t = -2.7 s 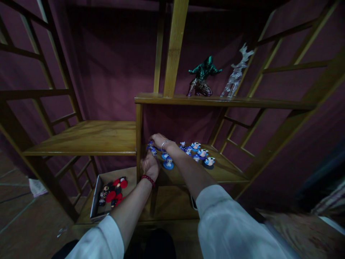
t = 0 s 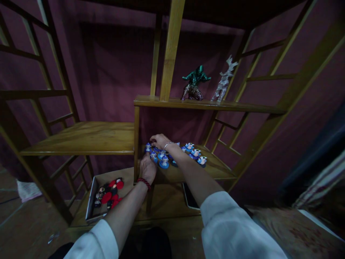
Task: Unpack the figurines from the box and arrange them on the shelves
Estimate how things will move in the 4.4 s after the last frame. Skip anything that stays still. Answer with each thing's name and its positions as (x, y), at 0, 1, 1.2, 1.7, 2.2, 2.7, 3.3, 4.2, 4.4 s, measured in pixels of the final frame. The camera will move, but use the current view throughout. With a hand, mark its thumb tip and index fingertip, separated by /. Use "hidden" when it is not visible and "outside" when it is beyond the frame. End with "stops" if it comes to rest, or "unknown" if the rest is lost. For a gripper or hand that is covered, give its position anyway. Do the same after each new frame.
left hand: (152, 159)/(152, 154) (150, 160)/(151, 154) (150, 163)/(151, 154) (149, 179)/(156, 171) (156, 180)/(162, 175) (182, 182)/(189, 179) (197, 181)/(200, 183) (202, 184)/(207, 182) (202, 183)/(207, 182)
right hand: (152, 145)/(150, 141) (167, 144)/(162, 142) (170, 160)/(164, 157) (163, 196)/(156, 192) (173, 193)/(167, 188) (215, 164)/(212, 158) (199, 147)/(197, 144) (190, 149)/(188, 144) (192, 149)/(188, 145)

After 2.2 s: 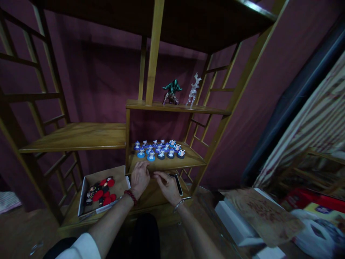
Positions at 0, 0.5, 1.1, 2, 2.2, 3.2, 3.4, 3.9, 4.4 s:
left hand: (144, 169)/(150, 165) (165, 169)/(171, 167) (176, 167)/(179, 169) (180, 169)/(184, 167) (180, 169)/(184, 168) (180, 168)/(183, 168) (180, 163)/(184, 165) (177, 144)/(178, 145) (180, 149)/(178, 147)
right hand: (158, 176)/(153, 174) (189, 153)/(187, 149) (180, 142)/(178, 140) (173, 145)/(171, 141) (174, 144)/(172, 141) (177, 142)/(175, 139) (179, 141)/(177, 139) (182, 145)/(180, 144) (180, 149)/(178, 146)

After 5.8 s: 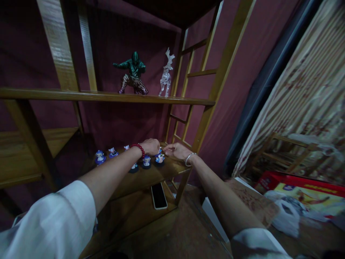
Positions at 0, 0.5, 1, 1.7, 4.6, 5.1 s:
left hand: (158, 152)/(159, 153) (161, 162)/(158, 159) (162, 159)/(161, 157) (160, 152)/(160, 152) (145, 147)/(143, 146) (144, 148)/(144, 146)
right hand: (165, 154)/(162, 152) (162, 164)/(159, 159) (163, 162)/(162, 159) (165, 161)/(164, 157) (146, 152)/(143, 148) (145, 152)/(142, 149)

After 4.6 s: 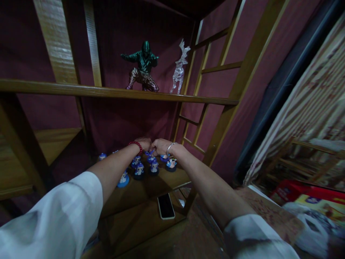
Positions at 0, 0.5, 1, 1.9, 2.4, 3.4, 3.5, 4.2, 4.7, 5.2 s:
small purple and white figurine: (151, 145) (151, 146) (151, 145) (148, 148) (146, 151) stops
left hand: (152, 151)/(149, 149) (151, 152)/(151, 150) (151, 151)/(150, 150) (146, 157)/(147, 157) (142, 156)/(143, 156) (135, 155)/(133, 151) (135, 156)/(134, 152) (140, 154)/(137, 151) stops
right hand: (153, 157)/(150, 152) (153, 157)/(149, 153) (154, 157)/(150, 151) (155, 170)/(150, 162) (157, 169)/(152, 162) (136, 161)/(135, 155) (136, 161)/(134, 156) (140, 159)/(137, 155) stops

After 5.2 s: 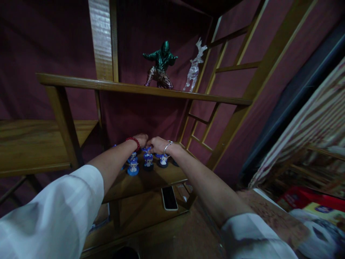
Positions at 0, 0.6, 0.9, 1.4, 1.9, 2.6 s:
left hand: (148, 149)/(146, 145) (144, 144)/(143, 142) (144, 147)/(144, 145) (143, 160)/(144, 159) (148, 159)/(147, 158) (133, 151)/(138, 149)
right hand: (150, 153)/(147, 149) (151, 151)/(146, 146) (150, 153)/(146, 148) (150, 164)/(145, 158) (152, 164)/(148, 158) (148, 161)/(144, 154)

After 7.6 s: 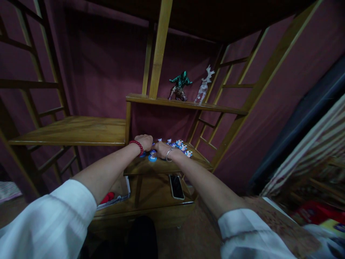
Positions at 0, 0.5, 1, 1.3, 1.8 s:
right hand: (154, 157)/(151, 152) (155, 156)/(152, 152) (153, 151)/(150, 146) (148, 150)/(145, 147) (144, 151)/(141, 146)

